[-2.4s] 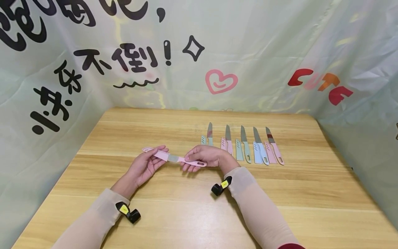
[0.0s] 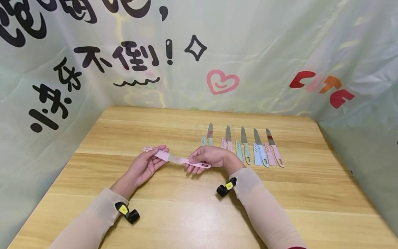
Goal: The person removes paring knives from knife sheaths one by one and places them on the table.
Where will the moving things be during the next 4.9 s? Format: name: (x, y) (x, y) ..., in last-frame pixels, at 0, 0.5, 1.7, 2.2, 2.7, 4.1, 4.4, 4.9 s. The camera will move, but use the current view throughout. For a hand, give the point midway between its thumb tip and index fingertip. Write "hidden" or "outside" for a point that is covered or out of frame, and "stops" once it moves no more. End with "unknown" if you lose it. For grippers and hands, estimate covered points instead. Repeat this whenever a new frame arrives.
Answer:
pink-handled paring knife: (184, 160) (185, 161) (190, 161) (193, 161) (194, 161) (199, 144) (200, 139) (200, 135)
right hand: (190, 165) (192, 165) (196, 165) (198, 164) (200, 164) (205, 148) (204, 142) (204, 137)

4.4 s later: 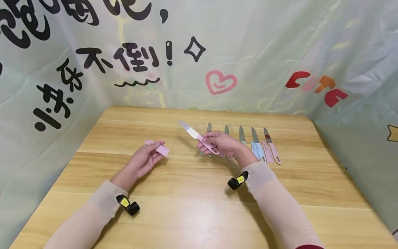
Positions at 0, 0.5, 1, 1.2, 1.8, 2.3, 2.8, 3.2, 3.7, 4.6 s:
pink knife sheath: (158, 147) (162, 145) (166, 140) (169, 139) (174, 137) (177, 137) (180, 138) (184, 139) (186, 141) (186, 143)
left hand: (163, 143) (168, 141) (171, 137) (173, 136) (179, 135) (183, 135) (186, 137) (189, 137) (192, 140) (189, 141)
right hand: (204, 141) (203, 136) (202, 133) (202, 132) (201, 133) (201, 133) (199, 135) (198, 137) (198, 139) (198, 142)

